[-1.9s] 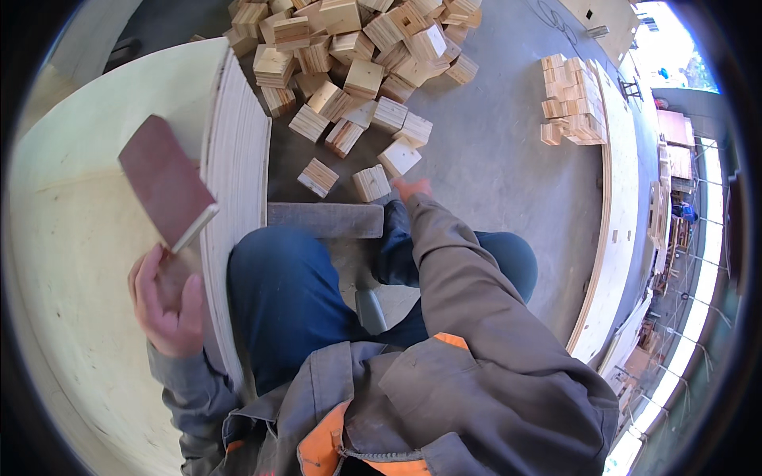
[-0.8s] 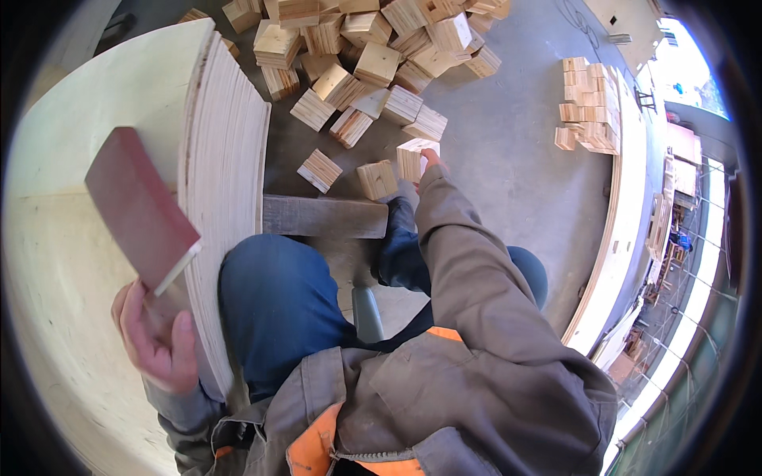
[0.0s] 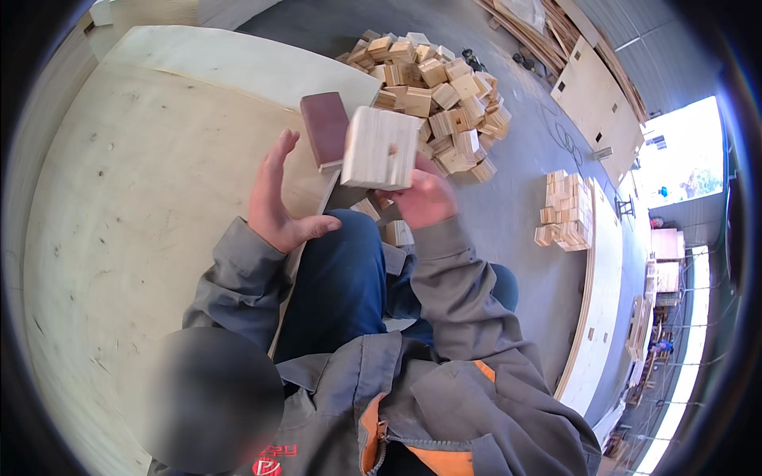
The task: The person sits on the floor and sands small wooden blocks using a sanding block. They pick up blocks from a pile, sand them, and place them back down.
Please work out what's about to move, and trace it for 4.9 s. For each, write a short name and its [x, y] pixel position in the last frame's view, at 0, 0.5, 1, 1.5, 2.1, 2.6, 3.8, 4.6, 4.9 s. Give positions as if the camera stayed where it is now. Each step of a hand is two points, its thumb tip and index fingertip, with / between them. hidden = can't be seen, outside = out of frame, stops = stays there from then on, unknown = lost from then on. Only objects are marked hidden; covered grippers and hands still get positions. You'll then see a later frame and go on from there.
plywood cube block: [381, 149] [279, 150] [280, 144] [306, 149] [300, 146] [303, 148] [300, 147] [299, 146] [299, 152]
maroon sanding block: [326, 130] [326, 130] [330, 128] [351, 118] [298, 94] [321, 165] [318, 170] [320, 182] [303, 93]
left hand: [335, 227]/[281, 133] [306, 186]/[258, 128] [307, 163]/[246, 127] [321, 181]/[266, 126] [320, 176]/[278, 125] [322, 177]/[283, 131] [321, 177]/[284, 131] [314, 178]/[279, 134] [315, 183]/[277, 130]
right hand: [410, 173]/[385, 143] [331, 153]/[354, 122] [317, 169]/[345, 120] [353, 163]/[366, 111] [292, 118]/[299, 80] [321, 193]/[313, 148] [316, 206]/[311, 157] [321, 219]/[310, 171] [298, 118]/[298, 83]

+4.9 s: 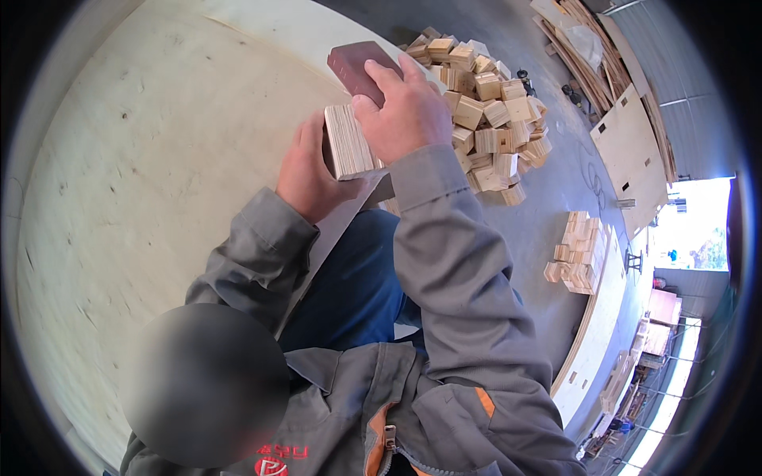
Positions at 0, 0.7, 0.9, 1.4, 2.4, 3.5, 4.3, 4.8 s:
plywood cube block: [351, 142] [353, 143] [350, 146] [345, 148] [364, 148] [359, 145] [350, 164] [368, 145]
maroon sanding block: [370, 80] [363, 79] [370, 101] [352, 87] [404, 122] [380, 169] [369, 144] [387, 192]
right hand: [361, 106]/[370, 68] [363, 110]/[372, 72] [363, 134]/[372, 89] [351, 122]/[361, 79] [392, 153]/[411, 110] [379, 207]/[388, 155] [370, 184]/[374, 133] [381, 235]/[390, 183]

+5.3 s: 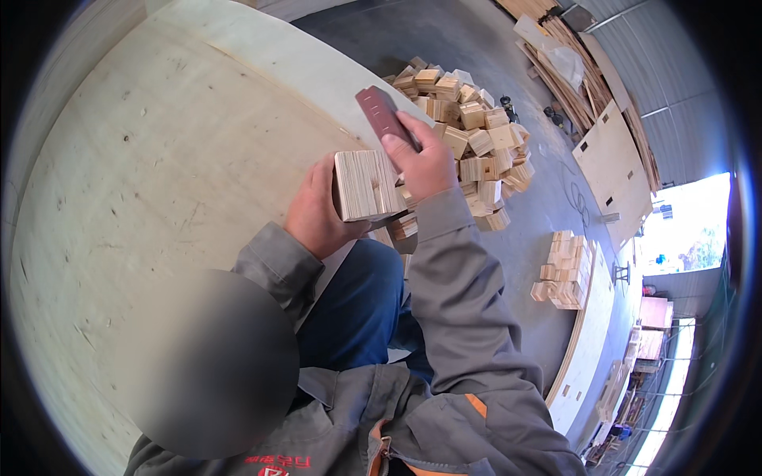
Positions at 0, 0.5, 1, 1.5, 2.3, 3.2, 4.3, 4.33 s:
plywood cube block: [367, 184] [364, 186] [367, 194] [359, 183] [349, 183] [356, 186] [349, 188] [351, 191]
maroon sanding block: [388, 127] [412, 223] [420, 230] [424, 224] [374, 140] [375, 133] [379, 200] [383, 183]
right hand: [389, 142]/[396, 115] [416, 235]/[418, 209] [426, 241]/[429, 219] [427, 243]/[438, 215] [365, 174]/[372, 137] [365, 165]/[371, 130] [374, 238]/[378, 200] [374, 217]/[379, 180]

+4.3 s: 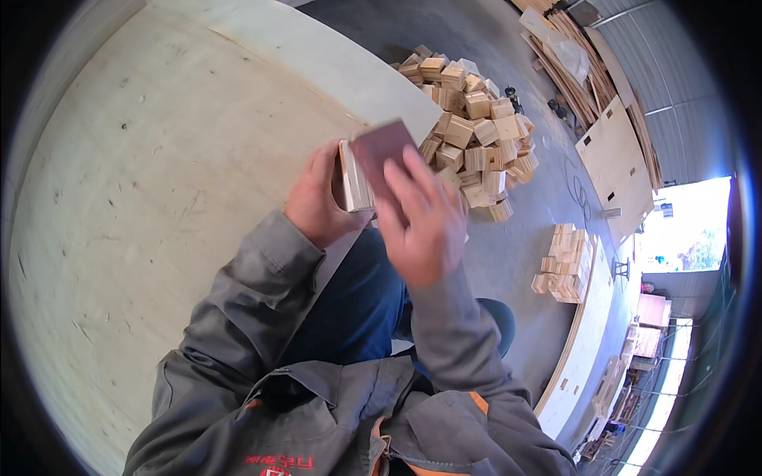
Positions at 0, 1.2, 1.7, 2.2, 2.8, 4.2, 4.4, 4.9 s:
plywood cube block: [356, 176] [359, 175] [357, 172] [353, 169] [365, 173] [363, 153] [358, 154] [364, 161]
maroon sanding block: [391, 168] [396, 185] [374, 120] [381, 188] [403, 194] [447, 193] [455, 195] [458, 198]
left hand: [366, 210]/[342, 144] [366, 210]/[343, 142] [367, 209]/[342, 143] [367, 208]/[343, 142] [367, 213]/[347, 142] [369, 192]/[350, 134] [364, 194]/[337, 129] [361, 198]/[346, 128]
right hand: [381, 203]/[387, 164] [384, 223]/[392, 182] [366, 157]/[371, 121] [379, 227]/[381, 186] [390, 229]/[401, 190] [421, 229]/[438, 205] [428, 226]/[455, 201] [434, 223]/[465, 197]

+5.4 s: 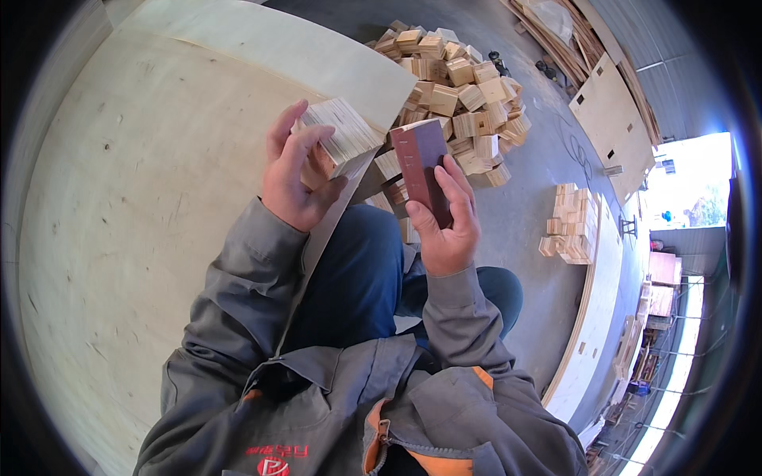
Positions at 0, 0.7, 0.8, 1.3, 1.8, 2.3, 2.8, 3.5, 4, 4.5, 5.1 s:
plywood cube block: [338, 140] [323, 140] [320, 144] [331, 141] [322, 145] [316, 147] [334, 141] [332, 139] [322, 147] [332, 142] [330, 146]
maroon sanding block: [424, 174] [365, 176] [359, 144] [372, 183] [349, 117] [332, 113] [374, 196] [366, 196] [339, 115] [354, 94] [367, 146]
left hand: [334, 178]/[324, 121] [348, 182]/[305, 118] [348, 176]/[310, 120] [345, 178]/[307, 121] [344, 175]/[307, 119] [348, 177]/[310, 121] [347, 174]/[312, 122] [353, 175]/[315, 124] [339, 180]/[307, 118] stops
right hand: [404, 207]/[435, 170] [358, 219]/[361, 183] [352, 186]/[355, 146] [376, 222]/[371, 183] [349, 158]/[348, 118] [340, 153]/[333, 114] [371, 239]/[365, 200] [369, 239]/[361, 200] [340, 156]/[339, 114] [355, 126]/[357, 92] [367, 185]/[364, 147]

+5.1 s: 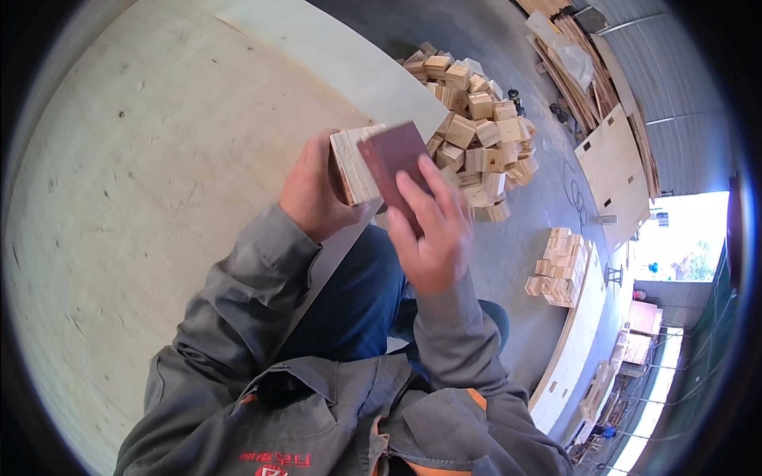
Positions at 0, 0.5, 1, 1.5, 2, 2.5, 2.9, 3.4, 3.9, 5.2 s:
plywood cube block: [357, 164] [362, 164] [364, 164] [374, 169] [362, 154] [364, 161] [351, 157] [358, 157] [349, 163] [365, 163]
maroon sanding block: [400, 175] [403, 207] [394, 111] [426, 231] [420, 232] [433, 234] [398, 228] [415, 147] [383, 163] [425, 207]
left hand: [359, 202]/[341, 135] [370, 202]/[347, 137] [369, 201]/[348, 135] [369, 200]/[349, 133] [366, 195]/[356, 133] [365, 199]/[326, 121] [367, 196]/[338, 136] stops
right hand: [392, 212]/[398, 176] [399, 246]/[405, 207] [388, 142]/[397, 109] [417, 270]/[433, 238] [414, 266]/[431, 236] [420, 266]/[444, 239] [385, 270]/[396, 243] [401, 182]/[415, 150] [379, 201]/[385, 168] [433, 229]/[439, 200]

